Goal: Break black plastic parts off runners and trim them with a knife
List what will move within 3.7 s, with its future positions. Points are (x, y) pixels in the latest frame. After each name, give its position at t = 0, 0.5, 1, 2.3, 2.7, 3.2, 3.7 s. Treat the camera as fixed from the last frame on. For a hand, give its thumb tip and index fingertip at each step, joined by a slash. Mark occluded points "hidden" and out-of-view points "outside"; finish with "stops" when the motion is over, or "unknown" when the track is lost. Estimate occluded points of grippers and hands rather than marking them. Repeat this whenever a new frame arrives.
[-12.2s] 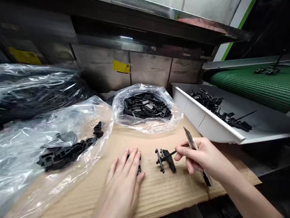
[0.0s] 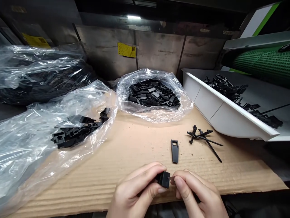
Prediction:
trimming knife: hidden (174, 180) hidden (175, 179) (174, 184) (173, 186) hidden
chunky black plastic buckle part: (163, 179) (165, 180) (161, 171) (162, 178) (162, 181) (163, 182) (163, 179)
left hand: (159, 186)/(169, 171) (160, 187)/(172, 174) (159, 178)/(166, 165) (163, 180)/(173, 174) (163, 180)/(175, 177) (164, 183)/(178, 182) (163, 182)/(171, 182)

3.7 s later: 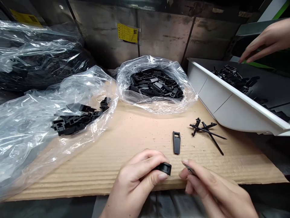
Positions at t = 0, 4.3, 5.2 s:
flat black plastic lever with square hole: (176, 143) (156, 159) (158, 160)
left hand: (164, 171)/(173, 172) (153, 164)/(161, 163) unknown

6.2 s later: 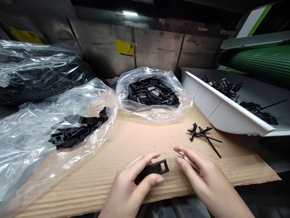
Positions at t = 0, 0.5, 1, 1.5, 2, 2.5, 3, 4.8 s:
trimming knife: (188, 160) (186, 165) (206, 180) (183, 173) (196, 183) (192, 181) (185, 183) hidden
flat black plastic lever with square hole: (153, 170) (160, 170) (161, 171) (162, 172) (163, 173) (163, 173) (163, 174) (168, 162)
left hand: (160, 175)/(162, 161) (165, 173)/(165, 170) (165, 173)/(167, 173) (160, 167)/(166, 172) (160, 167)/(164, 177) (160, 168)/(166, 177) (162, 167)/(165, 178) (177, 167)/(180, 162)
right hand: (179, 159)/(171, 153) (190, 177)/(180, 164) (189, 175)/(177, 172) (196, 178)/(183, 171) (192, 190)/(176, 175) (189, 186)/(174, 176) (191, 189)/(187, 191) unknown

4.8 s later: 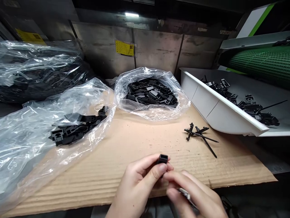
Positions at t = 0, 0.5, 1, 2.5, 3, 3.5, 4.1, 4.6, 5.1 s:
trimming knife: hidden hidden (176, 170) (175, 165) (187, 170) (175, 179) (186, 170) (173, 168) (169, 175)
flat black plastic lever with square hole: (162, 160) (166, 166) (163, 165) (167, 176) (165, 169) (160, 170) (157, 167) stops
left hand: (170, 165)/(173, 161) (164, 166)/(168, 181) (163, 165)/(168, 178) (164, 172)/(170, 188) (161, 165)/(171, 165) (162, 170)/(167, 167) (157, 165)/(163, 162) (158, 164)/(165, 166) (157, 165)/(165, 166)

